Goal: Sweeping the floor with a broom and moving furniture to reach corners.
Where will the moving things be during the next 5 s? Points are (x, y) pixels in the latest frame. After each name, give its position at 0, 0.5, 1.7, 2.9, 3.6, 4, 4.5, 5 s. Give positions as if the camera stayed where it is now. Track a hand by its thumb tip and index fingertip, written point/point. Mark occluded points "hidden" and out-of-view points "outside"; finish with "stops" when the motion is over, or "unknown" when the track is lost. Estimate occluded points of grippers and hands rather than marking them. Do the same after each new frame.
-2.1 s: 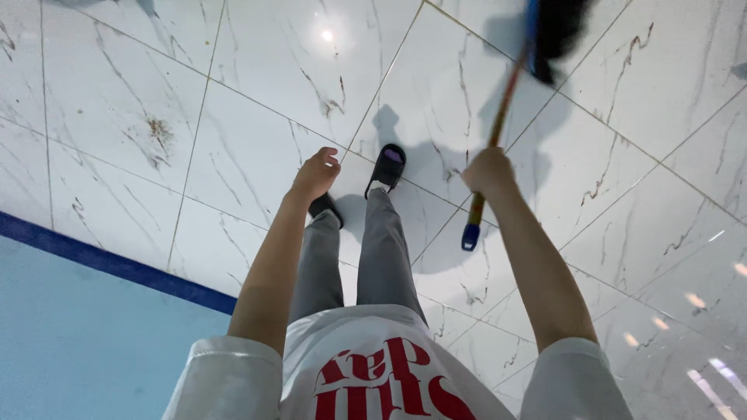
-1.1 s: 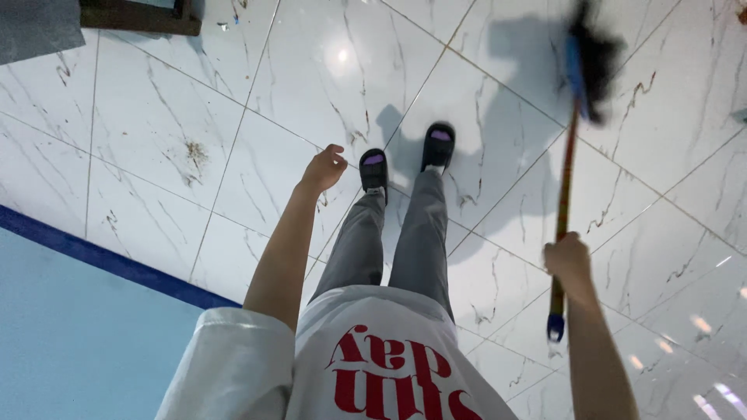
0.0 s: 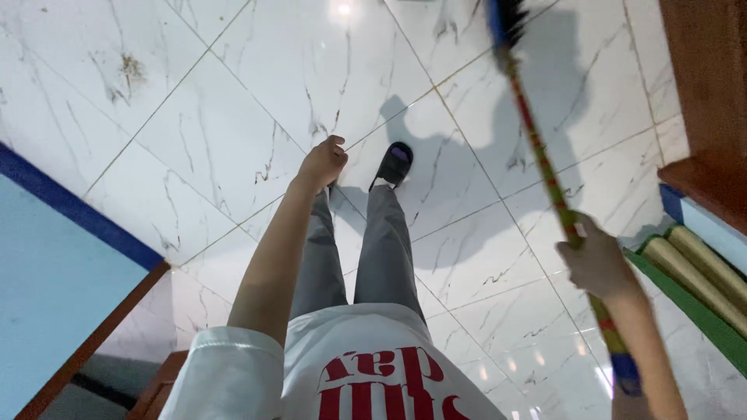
broom with black bristles and striped handle: (532, 134) (491, 108) (317, 180) (232, 224) (164, 60) (201, 5) (197, 28) (230, 59)
wooden chair: hidden hidden hidden hidden outside outside outside (454, 2)
left hand: (341, 152)/(340, 139) (345, 180)/(341, 169) (291, 221)/(286, 209) (248, 253)/(235, 229) (173, 53)/(169, 47) (206, 1)/outside outside (250, 38)/(247, 34)
right hand: (557, 239)/(566, 207) (485, 209)/(509, 163) (323, 229)/(333, 221) (245, 261)/(253, 262) (426, 52)/(417, 52) outside outside (517, 60)/(505, 25)

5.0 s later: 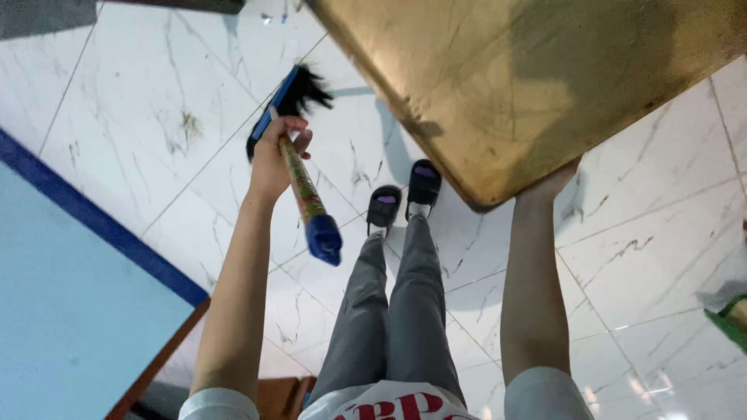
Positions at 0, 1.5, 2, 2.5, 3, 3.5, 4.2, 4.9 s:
broom with black bristles and striped handle: (288, 152) (368, 171) (384, 116) (631, 52) (443, 117) (435, 125) (406, 56) outside
wooden chair: (519, 82) (583, 173) stops
left hand: (309, 131)/(306, 126) (418, 180)/(409, 166) (433, 192)/(446, 168) (317, 188)/(305, 166) (290, 161)/(286, 144) (285, 145)/(284, 131) (286, 150)/(283, 140) (302, 152)/(299, 142)
right hand: (594, 140)/(576, 102) (557, 257)/(522, 251) (454, 251)/(445, 226) (647, 172)/(673, 132) (450, 217)/(464, 193) (492, 312)/(519, 241) (455, 170)/(464, 125) outside

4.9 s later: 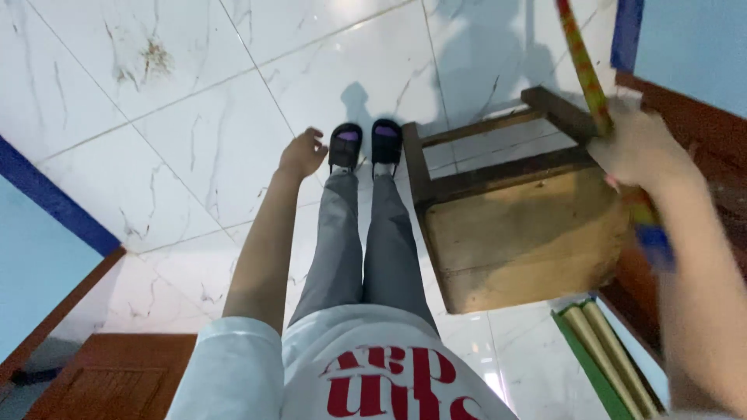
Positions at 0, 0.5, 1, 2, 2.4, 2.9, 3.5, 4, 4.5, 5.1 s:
broom with black bristles and striped handle: (584, 64) (638, 44) (709, 25) (629, 42) (690, 50) (491, 54) (525, 143) (509, 87) (393, 132) (625, 96)
left hand: (327, 149)/(322, 137) (337, 142)/(332, 129) (329, 141)/(323, 129) (329, 143)/(323, 130) (335, 142)/(329, 130) (346, 148)/(340, 137) (342, 153)/(338, 140) (332, 158)/(327, 146) (325, 157)/(322, 145) (305, 160)/(302, 145)
right hand: (605, 152)/(614, 121) (653, 118)/(660, 103) (633, 90)/(642, 85) (639, 94)/(647, 105) (663, 106)/(668, 103) (474, 121)/(494, 92) (552, 244)/(564, 209) (499, 157)/(509, 152) (436, 204)/(441, 183) (632, 182)/(659, 173)

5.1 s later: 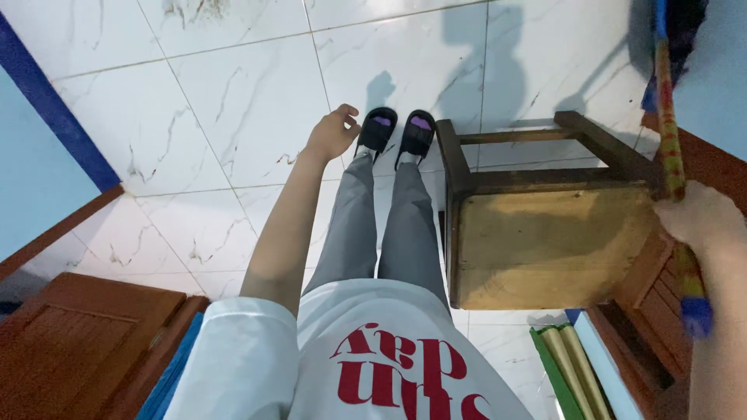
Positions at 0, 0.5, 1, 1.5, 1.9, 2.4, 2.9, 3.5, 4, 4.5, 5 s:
broom with black bristles and striped handle: (669, 128) (469, 168) (518, 182) (613, 100) (461, 102) (506, 127) (375, 125) (584, 194) (552, 144) (547, 170) (672, 80)
left hand: (356, 127)/(354, 113) (366, 139)/(364, 123) (363, 129)/(361, 114) (365, 127)/(367, 119) (365, 125)/(367, 115) (327, 133)/(326, 123) (339, 131)/(338, 124) (363, 136)/(359, 127) (401, 135)/(397, 122) (386, 138)/(383, 126) (373, 93)/(373, 83)
right hand: (658, 208)/(684, 204) (476, 223)/(482, 214) (552, 277)/(559, 236) (597, 138)/(597, 136) (459, 175)/(472, 147) (520, 200)/(526, 163) (397, 193)/(409, 156) (610, 310)/(623, 277) (532, 212)/(538, 208) (559, 251)/(564, 242) (647, 120)/(652, 124)

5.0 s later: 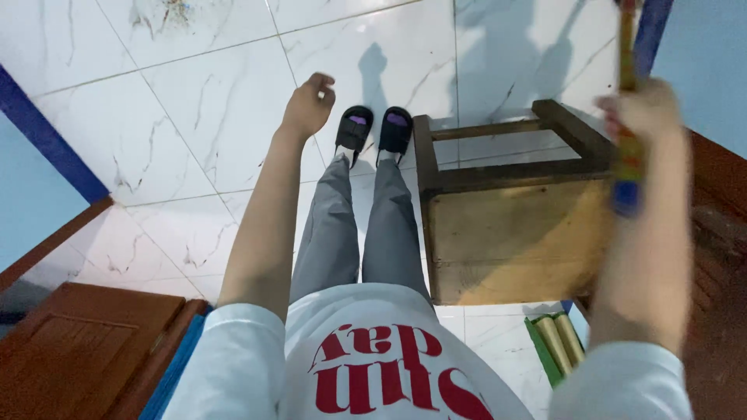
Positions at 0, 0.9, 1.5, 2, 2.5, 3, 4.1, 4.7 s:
broom with black bristles and striped handle: (627, 64) (574, 136) (452, 88) (313, 133) (525, 165) (345, 183) (419, 179) (339, 206)
left hand: (329, 93)/(329, 83) (331, 111)/(328, 101) (316, 123)/(312, 123) (280, 141)/(275, 137) (268, 157)/(266, 156) (263, 168)/(261, 164) (279, 167)/(277, 158) (293, 171)/(290, 160)
right hand: (604, 106)/(611, 110) (588, 239)/(615, 206) (441, 158)/(472, 126) (352, 202)/(358, 171) (507, 213)/(517, 212) (336, 239)/(351, 213) (398, 226)/(404, 223) (364, 268)/(368, 237)

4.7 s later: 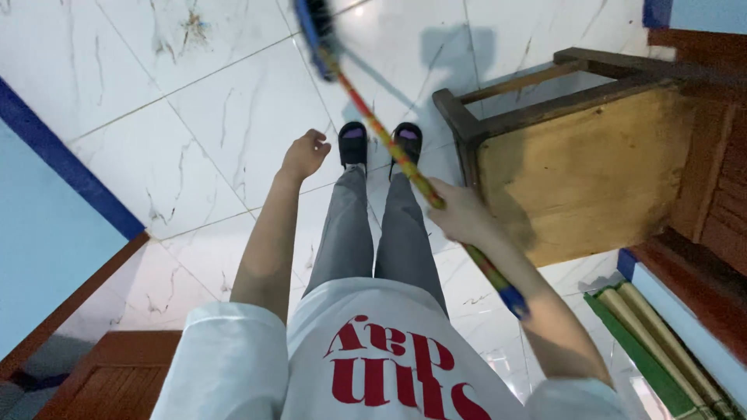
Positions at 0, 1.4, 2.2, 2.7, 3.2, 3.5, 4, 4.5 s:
broom with black bristles and striped handle: (391, 149) (515, 119) (466, 124) (630, 48) (403, 78) (341, 125) (428, 213) (331, 246)
left hand: (330, 144)/(324, 136) (379, 146)/(372, 138) (370, 139)/(363, 132) (369, 139)/(363, 134) (359, 150)/(352, 144) (355, 156)/(349, 149) (276, 203)/(271, 194) (267, 207)/(264, 195)
right hand: (429, 210)/(425, 180) (515, 181)/(518, 164) (517, 212)/(518, 184) (616, 90)/(623, 95) (418, 143)/(428, 122) (381, 171)/(384, 160) (429, 264)/(433, 257) (350, 298)/(354, 265)

